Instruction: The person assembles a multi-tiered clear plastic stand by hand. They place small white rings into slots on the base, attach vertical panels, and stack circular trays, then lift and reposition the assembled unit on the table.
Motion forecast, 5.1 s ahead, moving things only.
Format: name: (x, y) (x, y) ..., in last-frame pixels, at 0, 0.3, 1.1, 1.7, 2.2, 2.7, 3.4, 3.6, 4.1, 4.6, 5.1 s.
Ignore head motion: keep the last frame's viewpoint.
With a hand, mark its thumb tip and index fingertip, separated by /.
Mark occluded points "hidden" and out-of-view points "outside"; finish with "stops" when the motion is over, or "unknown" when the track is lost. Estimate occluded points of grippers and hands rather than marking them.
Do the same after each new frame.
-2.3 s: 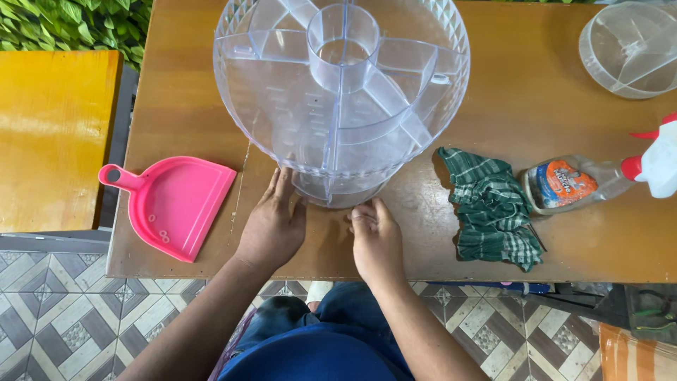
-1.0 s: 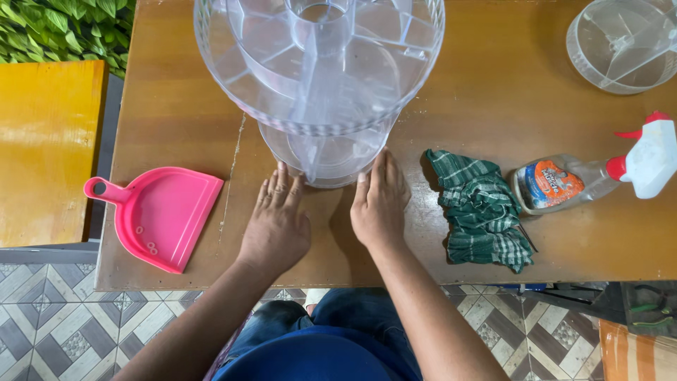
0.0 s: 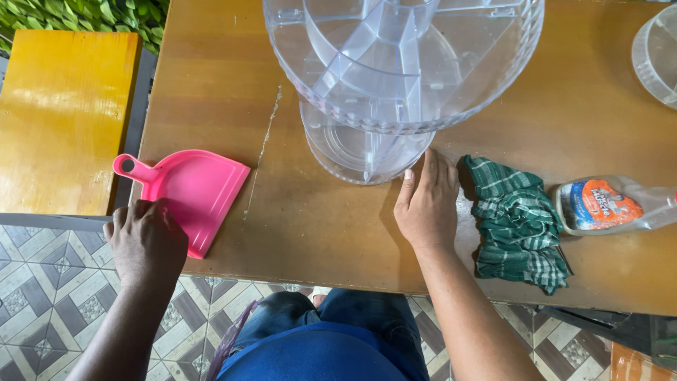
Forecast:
clear plastic tiered stand: (386, 74) (386, 74) (386, 74) (386, 74) (386, 74) (386, 74) (390, 58) (390, 56) (387, 51) (382, 53) (386, 57)
small white ring: hidden hidden hidden hidden (348, 208) (464, 140) (487, 69) (493, 49) (509, 0) outside (500, 3)
left hand: (168, 216)/(166, 216) (169, 217)/(170, 213) (173, 208)/(170, 206) (180, 198)/(178, 192) (341, 214)/(329, 205) (376, 155)/(372, 133) (403, 66)/outside (402, 69)/outside (406, 69)/outside (410, 73)/outside (414, 72)/outside
right hand: (409, 171)/(429, 149) (408, 172)/(430, 148) (413, 171)/(432, 146) (438, 181)/(453, 168) (361, 222)/(361, 206) (448, 152)/(439, 150) (490, 7)/(497, 15) (503, 6)/(509, 13) (510, 1)/outside outside (516, 23)/(501, 17)

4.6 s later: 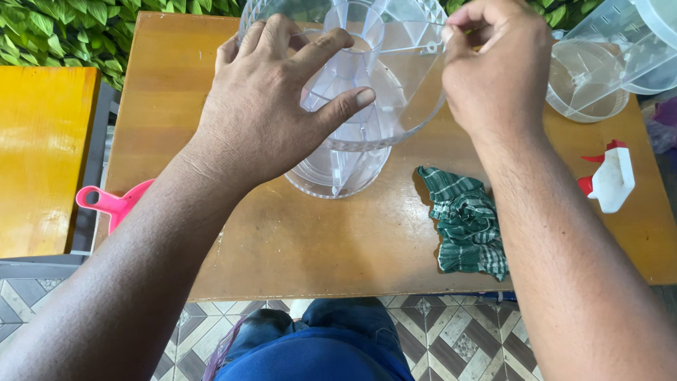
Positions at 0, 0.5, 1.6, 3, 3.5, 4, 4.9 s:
left hand: (367, 102)/(347, 39) (370, 101)/(350, 40) (370, 102)/(345, 38) (366, 106)/(340, 40) (364, 104)/(337, 36) (368, 107)/(338, 35) (369, 113)/(331, 24)
right hand: (447, 36)/(452, 36) (446, 57)/(434, 53) (445, 46)/(440, 41) (451, 67)/(478, 69) (457, 64)/(474, 62) (447, 64)/(458, 54) (468, 202)/(447, 187)

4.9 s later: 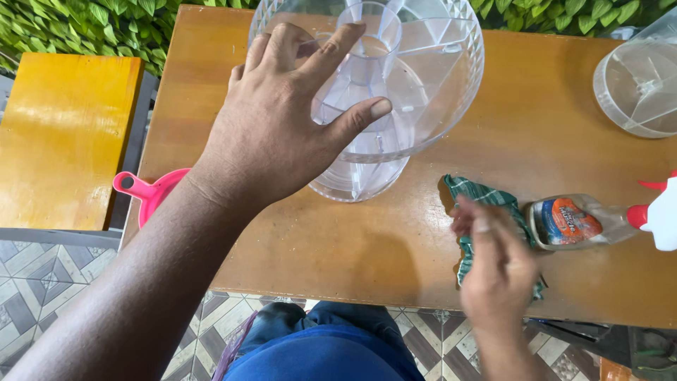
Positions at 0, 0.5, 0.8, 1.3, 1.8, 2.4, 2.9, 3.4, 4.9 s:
clear plastic tiered stand: (365, 90) (354, 93) (345, 93) (356, 98) (363, 82) (353, 78) (348, 91) stops
small white ring: (452, 49) (452, 49) (427, 66) (426, 37) hidden hidden hidden hidden hidden
small white ring: hidden hidden hidden (198, 227) (198, 227) (198, 227) (198, 227) hidden (397, 97)
left hand: (379, 116)/(346, 22) (236, 102)/(261, 82) (299, 148)/(288, 117) (308, 157)/(298, 146) (367, 150)/(357, 165) (363, 152)/(354, 161) (257, 218)/(253, 224) (171, 249)/(167, 247) (379, 105)/(378, 89)
right hand: (481, 216)/(460, 198) (409, 280)/(402, 263) (406, 270)/(398, 257) (405, 264)/(398, 245) (407, 261)/(399, 243) (406, 265)/(400, 245) (405, 264)/(397, 246) (404, 236)/(407, 206) (399, 217)/(407, 197)

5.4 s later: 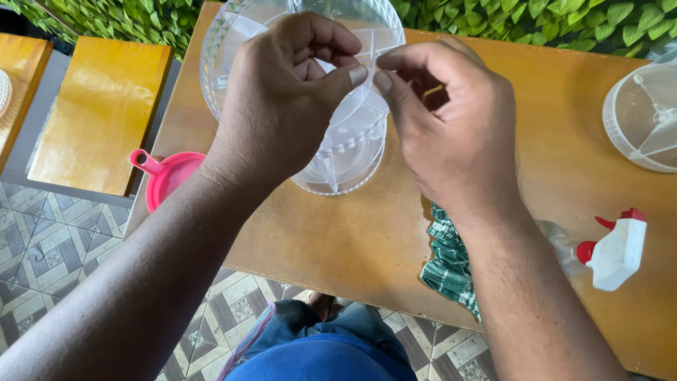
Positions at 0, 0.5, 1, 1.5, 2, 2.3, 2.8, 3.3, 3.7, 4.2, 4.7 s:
clear plastic tiered stand: (323, 106) (311, 87) (309, 92) (306, 91) (305, 90) (307, 90) (306, 90) (311, 91) stops
small white ring: (369, 67) (389, 46) (373, 56) (372, 53) (371, 50) (373, 51) (371, 53) (386, 50) stops
left hand: (367, 64)/(355, 42) (274, 60)/outside (271, 103)/(264, 22) (268, 106)/(258, 21) (274, 107)/(256, 19) (274, 107)/(255, 22) (274, 107)/(257, 19) (151, 164)/(151, 157) (171, 233)/(165, 217) (171, 220)/(170, 221) (189, 211)/(187, 208)
right hand: (379, 75)/(384, 69) (395, 41)/(403, 34) (380, 56)/(385, 61) (384, 52)/(385, 55) (379, 44)/(396, 35) (401, 47)/(397, 39) (389, 51)/(397, 46) (423, 190)/(421, 187) (383, 215)/(385, 202) (378, 222)/(383, 194) (374, 220)/(382, 199)

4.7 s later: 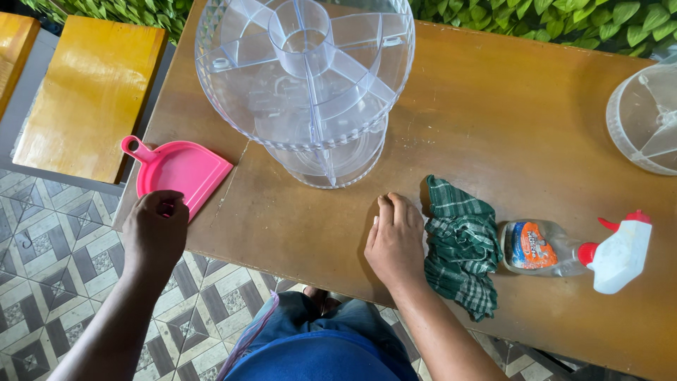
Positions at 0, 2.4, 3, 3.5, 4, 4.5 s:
clear plastic tiered stand: (312, 80) (295, 92) (306, 74) (286, 83) (281, 85) (271, 86)
left hand: (182, 203)/(180, 200) (235, 131)/(254, 105) (243, 39)/(234, 1) (230, 51)/(226, 20) (230, 53)/(228, 28) (226, 53)/(223, 26)
right hand: (374, 218)/(382, 196) outside/(392, 0) (399, 56)/(399, 59) (381, 55)/(388, 58) (406, 42)/(406, 33) (390, 53)/(404, 28)

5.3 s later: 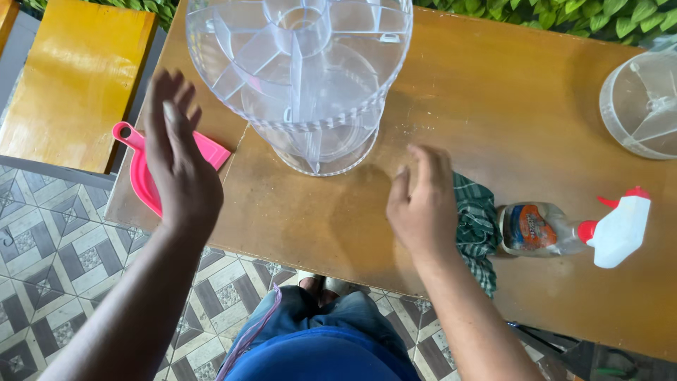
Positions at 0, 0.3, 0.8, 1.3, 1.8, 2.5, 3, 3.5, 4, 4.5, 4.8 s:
clear plastic tiered stand: (307, 69) (307, 69) (307, 69) (307, 69) (307, 69) (307, 69) (307, 69) (307, 69) (323, 76) (326, 131) (310, 167)
small white ring: (389, 38) hidden hidden hidden hidden hidden hidden hidden (414, 37) (415, 132) (403, 162)
left hand: (181, 111)/(172, 78) (273, 201)/(261, 169) (269, 202)/(254, 165) (269, 209)/(257, 171) (271, 211)/(256, 171) (272, 213)/(258, 173) (273, 214)/(260, 173) (273, 215)/(258, 176) (278, 170)/(263, 146) (287, 199)/(278, 178) (255, 188)/(270, 180)
right hand: (403, 168)/(412, 148) (366, 215)/(392, 182) (361, 212)/(391, 181) (364, 222)/(391, 193) (366, 219)/(392, 191) (361, 219)/(385, 195) (361, 221)/(386, 197) (362, 217)/(389, 196) (365, 152)/(386, 136) (365, 181)/(380, 154) (367, 202)/(379, 172)

